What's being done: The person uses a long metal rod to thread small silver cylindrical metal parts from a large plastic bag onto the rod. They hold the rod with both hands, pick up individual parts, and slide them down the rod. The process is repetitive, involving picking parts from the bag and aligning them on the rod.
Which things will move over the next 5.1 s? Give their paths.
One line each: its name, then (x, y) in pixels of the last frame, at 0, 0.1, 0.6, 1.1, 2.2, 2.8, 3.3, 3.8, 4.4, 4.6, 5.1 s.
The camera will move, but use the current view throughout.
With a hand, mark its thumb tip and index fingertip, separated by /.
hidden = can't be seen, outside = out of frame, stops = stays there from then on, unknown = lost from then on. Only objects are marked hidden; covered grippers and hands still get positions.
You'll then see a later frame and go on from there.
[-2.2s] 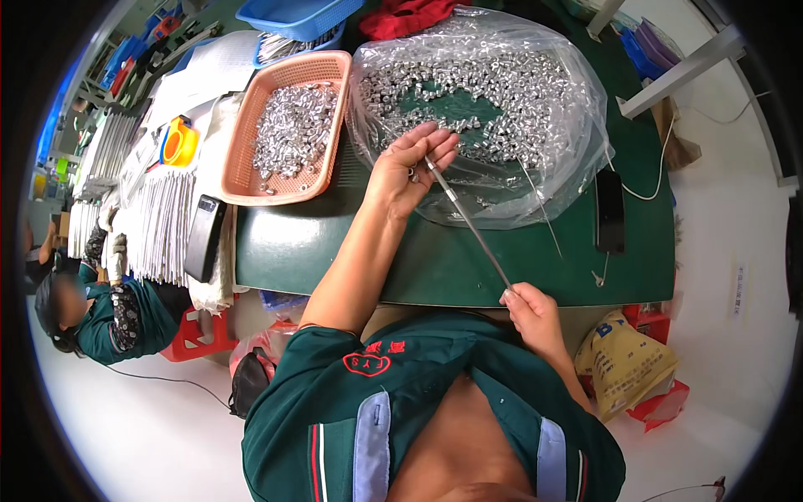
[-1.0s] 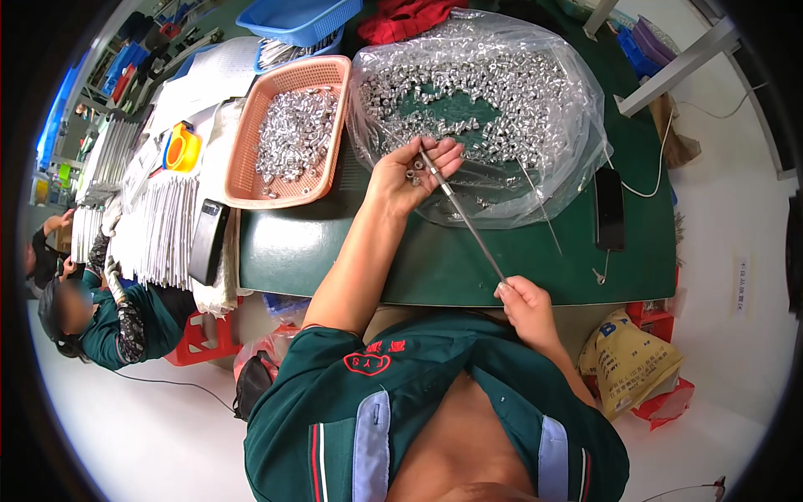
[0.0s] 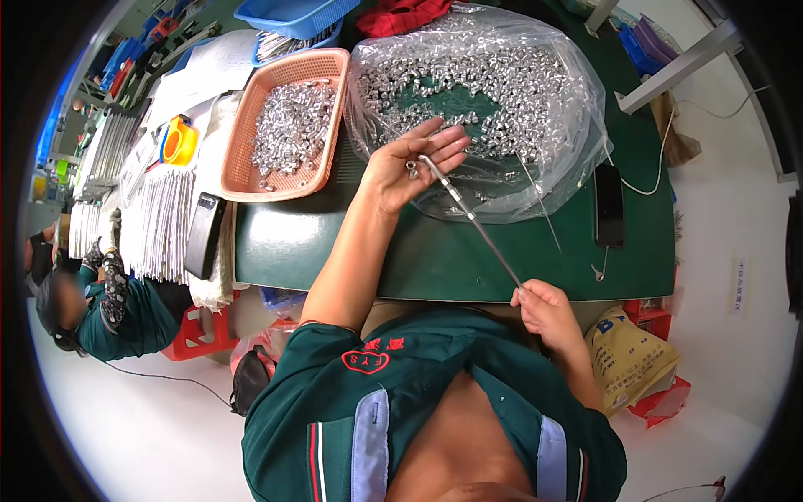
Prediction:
long metal rod: (474, 222) (474, 223) (475, 222) (477, 225) (486, 229) (472, 218) (470, 212) (467, 209) (460, 199) (461, 210) (490, 205)
batch of small silver metal parts: (454, 193) (454, 194) (454, 194) (456, 198) (458, 212) (452, 197) (453, 188) (451, 186) (445, 176) (443, 184) (473, 179)
left hand: (424, 137)/(441, 121) (424, 140)/(439, 118) (433, 138)/(456, 128) (388, 112)/(442, 116) (427, 128)/(465, 145) (409, 118)/(450, 130) (420, 136)/(437, 131) (419, 130)/(438, 125) (406, 126)/(424, 133) (377, 119)/(396, 124) (396, 118)/(423, 114)

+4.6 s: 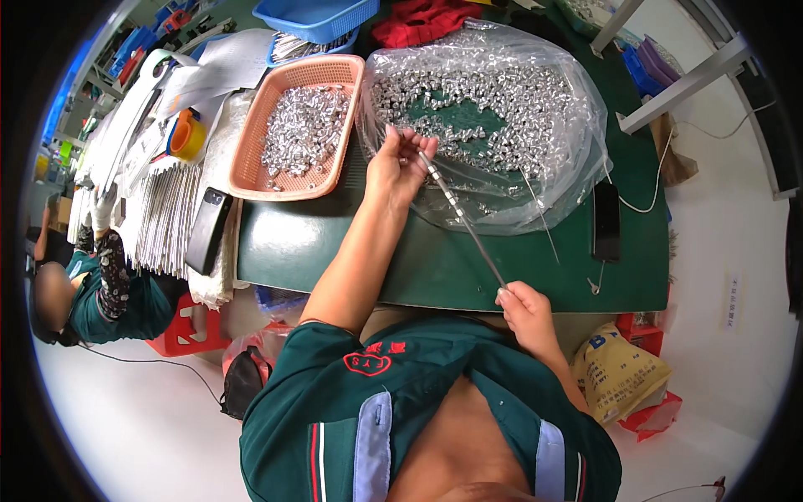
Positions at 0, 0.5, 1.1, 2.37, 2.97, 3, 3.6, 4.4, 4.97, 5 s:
long metal rod: (464, 221) (493, 217) (490, 224) (490, 227) (488, 228) (486, 228) (486, 233) (505, 239) stops
thin metal needle file: (541, 216) (541, 216) (541, 216) (541, 216) (541, 216) (541, 216) (541, 216) (541, 216) (555, 196) (557, 199)
batch of small silver metal parts: (449, 195) (479, 191) (475, 195) (478, 202) (473, 200) (471, 199) (467, 202) (487, 203) stops
small silver cylindrical part: hidden (422, 135) (433, 144) (445, 145) (449, 149) (447, 147) (415, 129) (451, 158) stops
left hand: (387, 128)/(406, 134) (408, 128)/(433, 126) (420, 136)/(435, 138) (439, 141)/(446, 152) (444, 145)/(447, 156) (442, 144)/(446, 155) (410, 126)/(422, 142) (438, 151)/(459, 153) (436, 151)/(453, 158) (436, 151)/(453, 159)
right hand: (503, 292)/(500, 303) (524, 296)/(519, 309) (527, 304)/(521, 314) (530, 304)/(525, 316) (522, 303)/(516, 314) (521, 303)/(515, 314) (520, 302)/(523, 308) (550, 262)/(564, 254) (574, 239)/(577, 237) (578, 240)/(580, 239)

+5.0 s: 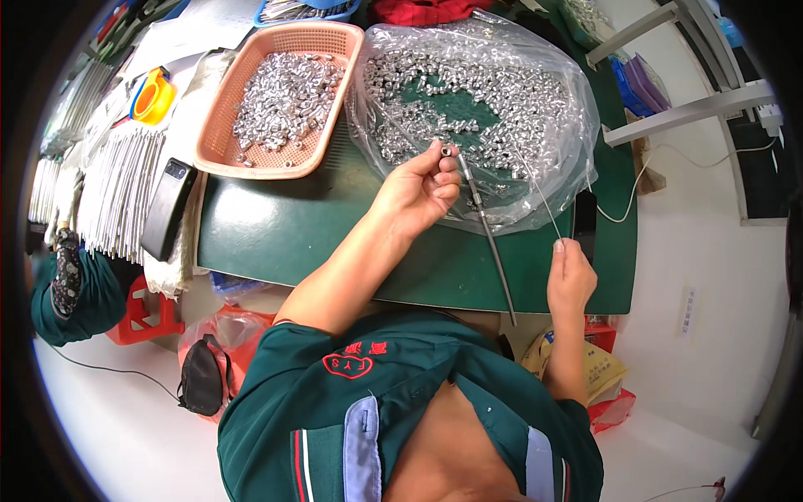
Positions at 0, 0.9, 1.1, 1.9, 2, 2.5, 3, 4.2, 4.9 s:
thin metal needle file: (546, 203) (502, 209) (504, 210) (508, 216) (503, 217) (509, 232) (503, 214) (502, 218) (539, 224)
left hand: (434, 141)/(451, 152) (435, 140)/(444, 158) (436, 140)/(442, 157) (453, 155)/(458, 163) (451, 152)/(458, 159) (436, 143)/(450, 147) (440, 148)/(453, 153) (442, 146)/(441, 166) (439, 144)/(449, 155)
right hand: (561, 246)/(562, 245) (555, 270)/(552, 253) (555, 272)/(553, 252) (559, 266)/(546, 257) (547, 268)/(532, 262) (539, 278)/(522, 267) (541, 277)/(539, 262) (551, 283)/(547, 256) (556, 257)/(548, 255)

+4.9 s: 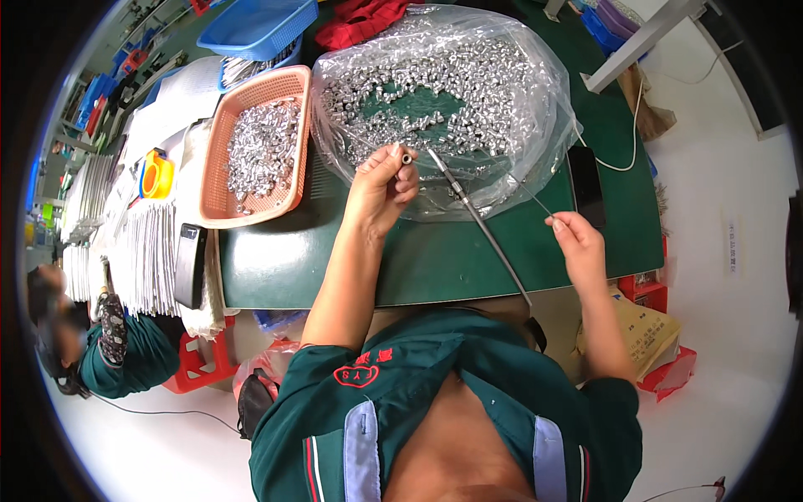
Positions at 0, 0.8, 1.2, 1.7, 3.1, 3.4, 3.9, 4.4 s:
long metal rod: (483, 226) (480, 220) (494, 216) (480, 219) (459, 213) (466, 223) (461, 223) (460, 234)
thin metal needle file: (529, 195) (541, 219) stops
batch of small silver metal parts: (458, 190) (456, 187) (465, 186) (449, 190) (439, 189) (444, 199) (437, 200) (434, 207)
small silver cylindrical part: (406, 159) (406, 155) (360, 145) (401, 151) hidden hidden hidden hidden
left hand: (396, 147)/(410, 154) (394, 149)/(407, 152) (357, 141)/(365, 143) (397, 147)/(400, 152) (380, 136)/(411, 148) (330, 133)/(392, 118) (364, 136)/(409, 119) (377, 152)/(395, 117)
right hand: (557, 224)/(549, 224) (497, 250)/(510, 249) (510, 236)/(519, 240) (511, 249)/(512, 243) (488, 253)/(479, 267) (496, 262)/(488, 270) (494, 258)/(492, 256) (483, 264)/(481, 265)

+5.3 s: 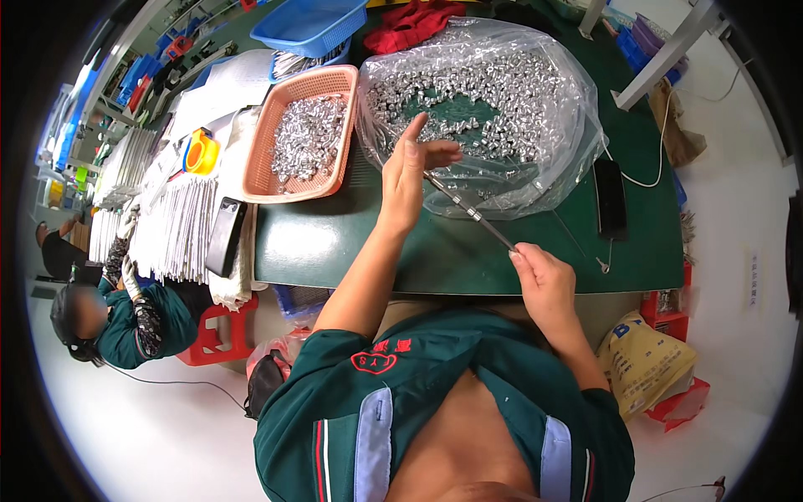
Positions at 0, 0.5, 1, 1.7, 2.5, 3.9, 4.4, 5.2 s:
long metal rod: (484, 222) (448, 202) (362, 173) (452, 170) (520, 200) (520, 192) (485, 194) (469, 205)
batch of small silver metal parts: (463, 205) (464, 224) (353, 165) hidden hidden hidden hidden hidden
handful of small silver metal parts: hidden hidden hidden hidden hidden (462, 87) (416, 149) (406, 171)
left hand: (408, 140)/(423, 119) (371, 142)/(401, 131) (334, 140)/(357, 147) (283, 94)/(315, 109) (503, 86)/(494, 65) (453, 70)/(471, 77) (406, 124)/(423, 134) (403, 139)/(416, 151)
right hand: (516, 255)/(520, 251) (473, 237)/(465, 248) (362, 173)/(362, 192) (483, 232)/(468, 240) (534, 253)/(527, 253) (533, 246)/(525, 245) (518, 257)/(507, 245) (522, 257)/(516, 238)

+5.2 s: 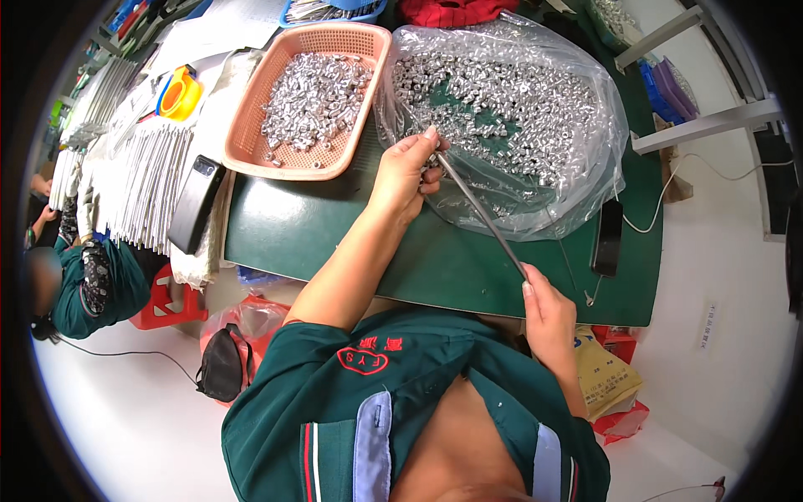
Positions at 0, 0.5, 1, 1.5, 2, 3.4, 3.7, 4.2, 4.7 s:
long metal rod: (489, 222) (499, 220) (499, 225) (487, 222) (495, 219) (481, 221) (492, 201) (488, 223) (493, 226)
handful of small silver metal parts: (427, 167) (424, 173) (429, 178) (428, 169) (426, 176) (439, 179) (440, 178) (424, 171) (425, 180)
left hand: (433, 131)/(442, 147) (434, 133)/(439, 149) (438, 138)/(446, 157) (430, 136)/(444, 152) (436, 139)/(445, 152) (444, 138)/(464, 161) (439, 147)/(467, 164) (430, 141)/(442, 147) (436, 144)/(451, 153)
right hand: (530, 286)/(527, 265) (553, 280)/(551, 259) (543, 280)/(544, 260) (521, 277)/(516, 261) (536, 273)/(537, 257) (504, 277)/(491, 284) (511, 264)/(499, 269) (517, 290)/(506, 293) (526, 288)/(515, 289)

